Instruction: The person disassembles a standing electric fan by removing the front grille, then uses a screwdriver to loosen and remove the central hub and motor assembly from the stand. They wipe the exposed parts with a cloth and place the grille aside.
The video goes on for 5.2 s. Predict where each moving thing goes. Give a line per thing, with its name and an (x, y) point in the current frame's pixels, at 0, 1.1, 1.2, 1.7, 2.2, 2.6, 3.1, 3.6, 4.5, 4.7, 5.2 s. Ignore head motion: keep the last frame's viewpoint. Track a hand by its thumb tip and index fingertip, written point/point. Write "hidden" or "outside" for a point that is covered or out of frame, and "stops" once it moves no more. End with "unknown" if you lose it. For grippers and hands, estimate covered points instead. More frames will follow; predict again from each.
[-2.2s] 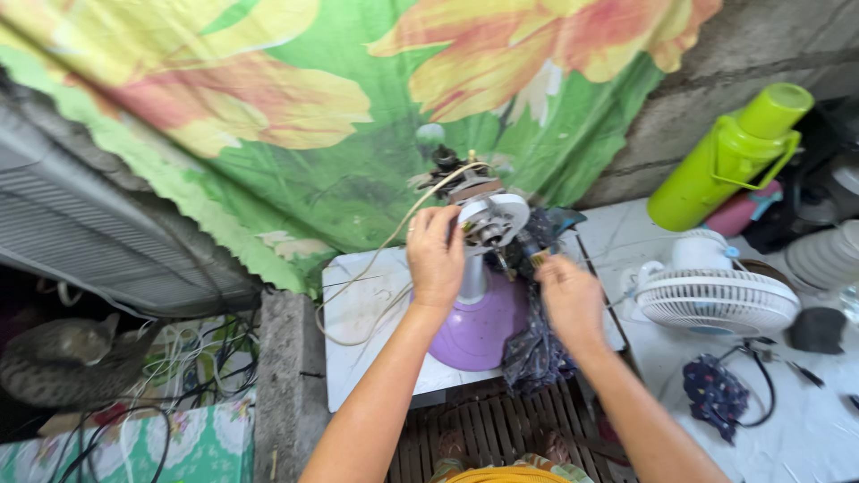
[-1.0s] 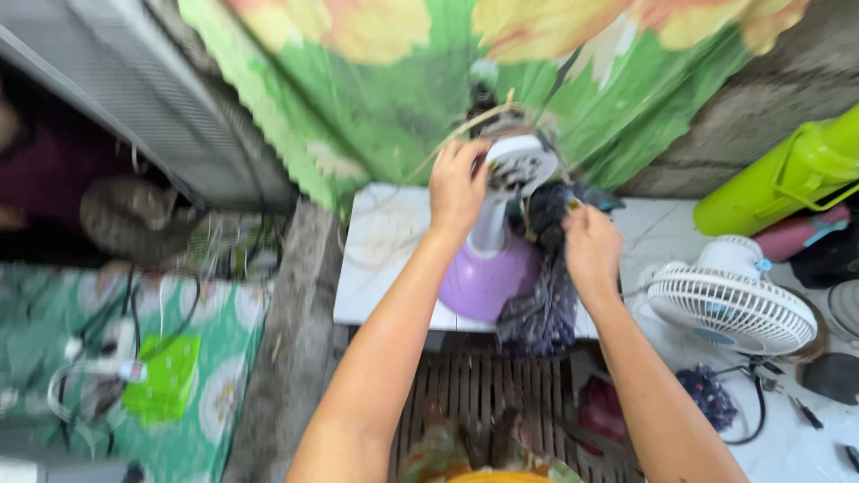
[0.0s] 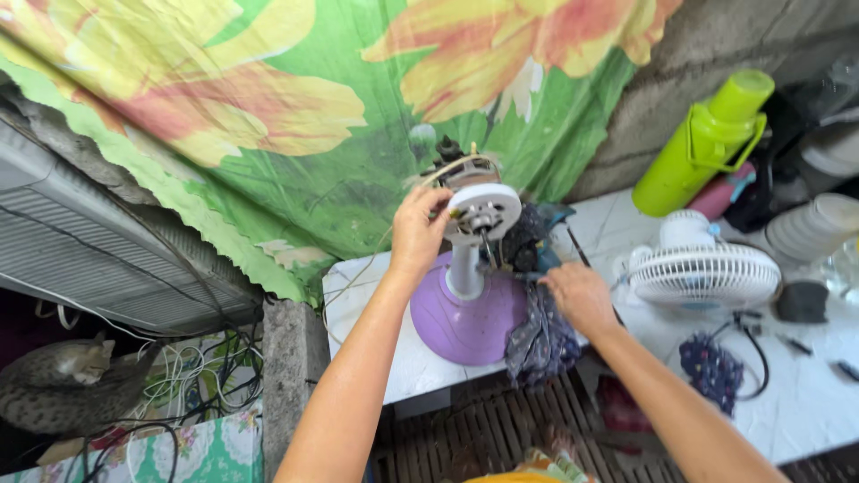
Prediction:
purple-based fan with exposed motor: (470, 241) (479, 228) (481, 242) (476, 238) (478, 238) (478, 237) (481, 232) (479, 230) (483, 229) (479, 231) (476, 234)
dark-bristled cleaning toothbrush: (523, 275) (539, 225) (539, 244) (531, 237) (523, 254) (528, 252) (536, 219) (523, 158) (505, 181) (520, 163) (500, 153)
right hand: (542, 275)/(551, 274) (563, 239)/(572, 237) (566, 236)/(575, 233) (558, 237)/(567, 236) (552, 261)/(557, 269) (553, 268)/(551, 270) (564, 248)/(557, 257) (549, 176)/(547, 187) (538, 198)/(538, 212) (541, 168)/(543, 183) (519, 148)/(524, 152)

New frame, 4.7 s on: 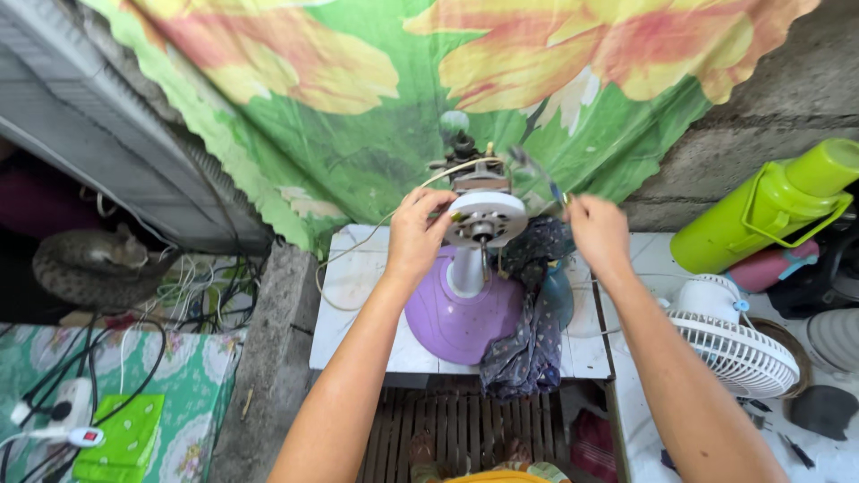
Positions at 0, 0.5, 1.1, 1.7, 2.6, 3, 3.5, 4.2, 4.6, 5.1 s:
dark-bristled cleaning toothbrush: (546, 182) (523, 167) (499, 273) (541, 285) (476, 270) (517, 267) (499, 269) (517, 252) (512, 254) (517, 266)
left hand: (452, 215)/(455, 199) (451, 221)/(452, 199) (413, 250)/(415, 234) (422, 240)/(417, 240) (437, 221)/(440, 204) stops
right hand: (566, 195)/(564, 211) (544, 169)/(550, 174) (524, 287)/(534, 292) (544, 315)/(533, 313) (467, 301)/(460, 298) (516, 294)/(507, 288) (518, 296)/(511, 292) (559, 271)/(565, 268) (554, 269)/(564, 271) (550, 269)/(556, 266)

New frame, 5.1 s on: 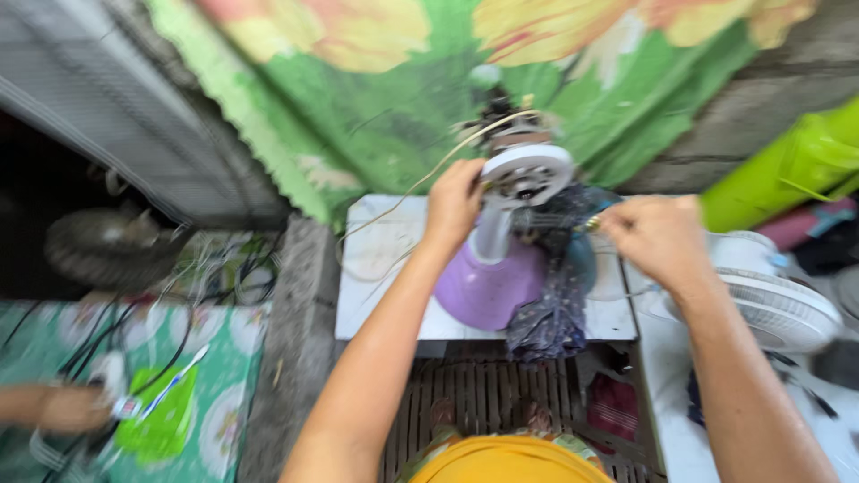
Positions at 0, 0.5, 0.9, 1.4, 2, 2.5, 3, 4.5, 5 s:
dark-bristled cleaning toothbrush: (566, 221) (571, 218) (575, 203) (581, 192) (581, 206) (572, 191) (574, 211) (544, 231) (554, 244)
left hand: (484, 183)/(486, 165) (492, 179)/(491, 160) (490, 183)/(491, 162) (491, 185)/(492, 164) (482, 183)/(483, 164) (479, 187)/(478, 169) (482, 187)/(483, 165) (442, 286)/(438, 272) (464, 253)/(465, 240)
right hand: (603, 221)/(606, 219) (608, 209)/(613, 206) (618, 206)/(624, 202) (623, 196)/(626, 197) (620, 203)/(622, 203) (613, 194)/(617, 195) (615, 210)/(619, 216) (561, 253)/(563, 255) (573, 267)/(573, 263)

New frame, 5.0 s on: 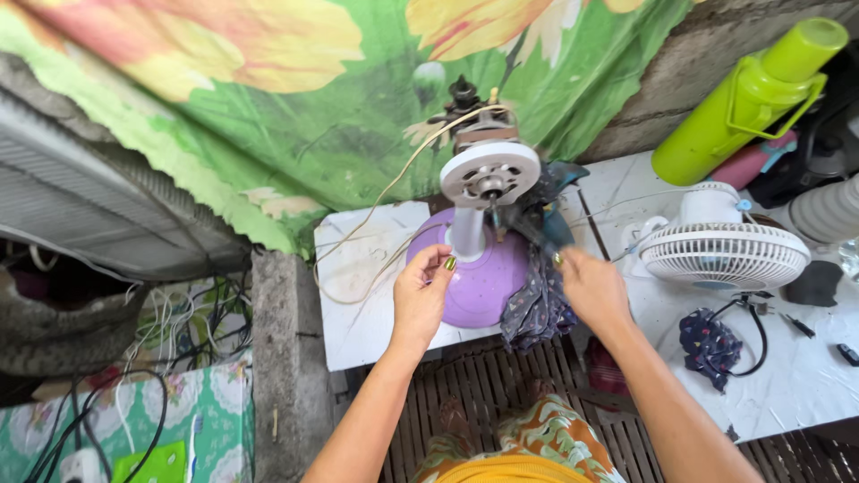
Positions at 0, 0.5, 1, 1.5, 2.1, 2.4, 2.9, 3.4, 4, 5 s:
purple-based fan with exposed motor: (478, 205) (502, 197) (521, 173) (526, 188) (526, 186) (527, 185) (527, 185) (523, 185) (517, 184) (524, 177)
dark-bristled cleaning toothbrush: (540, 239) (566, 191) (545, 172) (542, 172) (552, 134) (570, 135) (571, 142) (600, 115) (557, 81) (534, 70)
left hand: (452, 265)/(451, 251) (504, 221)/(497, 215) (514, 210)/(507, 208) (514, 216)/(506, 213) (507, 218)/(499, 214) (500, 219)/(494, 214) (502, 217)/(495, 215) (502, 221)/(496, 219) (500, 219)/(494, 217) (470, 189)/(469, 158)
right hand: (563, 260)/(562, 255) (584, 213)/(578, 222) (567, 200)/(560, 213) (558, 193)/(553, 209) (597, 134)/(590, 143) (606, 140)/(602, 147) (614, 139)/(607, 144) (624, 120)/(618, 132) (556, 144)/(554, 121) (562, 105)/(546, 96)

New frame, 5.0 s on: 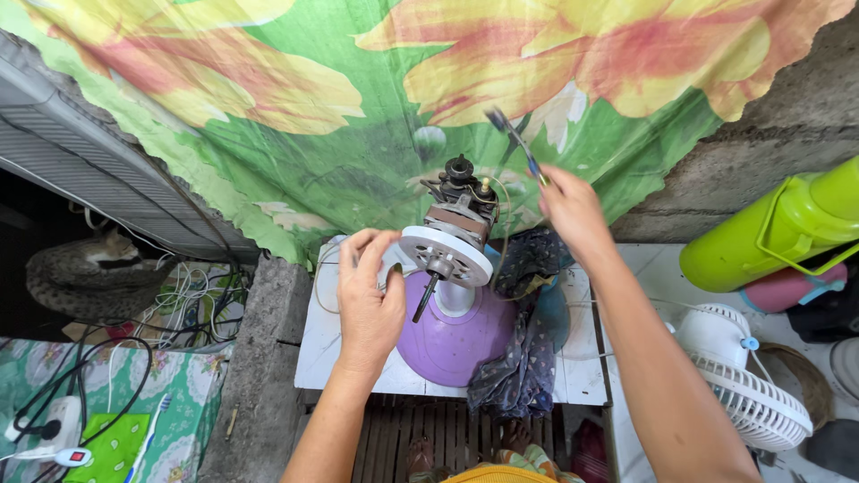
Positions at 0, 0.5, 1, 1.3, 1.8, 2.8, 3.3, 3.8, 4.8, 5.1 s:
purple-based fan with exposed motor: (452, 268) (458, 271) (440, 276) (427, 277) (414, 282) (413, 281) (413, 286) (421, 284) (393, 284) (429, 267)
dark-bristled cleaning toothbrush: (523, 149) (537, 229) (544, 236) (503, 308) (484, 317) (461, 304) (521, 312) (489, 288) (372, 280) (416, 265)
left hand: (395, 269)/(398, 240) (415, 259)/(422, 230) (408, 251)/(411, 235) (398, 250)/(405, 233) (397, 251)/(406, 238) (393, 255)/(402, 237) (395, 261)/(399, 246) (395, 261)/(399, 246) (374, 286)/(384, 288) (406, 285)/(417, 288)
right hand: (544, 190)/(534, 175) (575, 250)/(564, 229) (571, 273)/(565, 250) (540, 324)/(533, 304) (529, 348)/(529, 330) (498, 344)/(498, 324) (521, 333)/(529, 325) (488, 336)/(485, 332) (416, 333)/(428, 311) (475, 298)/(484, 286)

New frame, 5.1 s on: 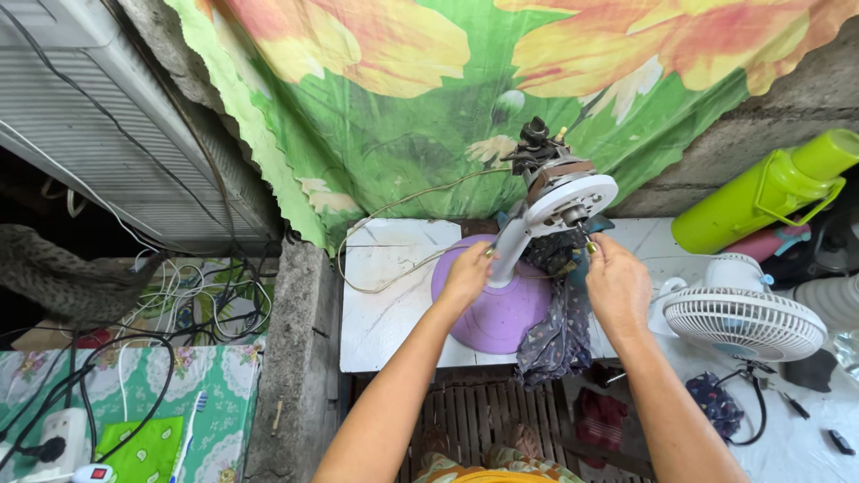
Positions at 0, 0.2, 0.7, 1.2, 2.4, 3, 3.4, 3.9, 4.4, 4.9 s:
purple-based fan with exposed motor: (534, 225) (530, 227) (531, 229) (536, 227) (546, 223) (570, 221) (582, 226) (586, 225) (579, 232) (570, 228)
dark-bristled cleaning toothbrush: (499, 232) (499, 202) (493, 232) (488, 247) (509, 255) (621, 169) (627, 206) (605, 202) (603, 259) (592, 229)
left hand: (491, 252)/(500, 255) (487, 229)/(497, 230) (487, 254)/(493, 263) (487, 266)/(499, 264) (503, 266)/(516, 278) (552, 212)/(555, 184) (544, 205)/(556, 187) (543, 199)/(553, 181) (540, 205)/(549, 189) (535, 204)/(548, 188)
right hand: (595, 245)/(594, 235) (594, 246)/(592, 236) (598, 253)/(594, 239) (601, 247)/(599, 234) (571, 255)/(565, 246) (649, 202)/(639, 179) (634, 231)/(626, 213) (624, 228)/(616, 214) (623, 255)/(613, 239) (621, 255)/(615, 246)

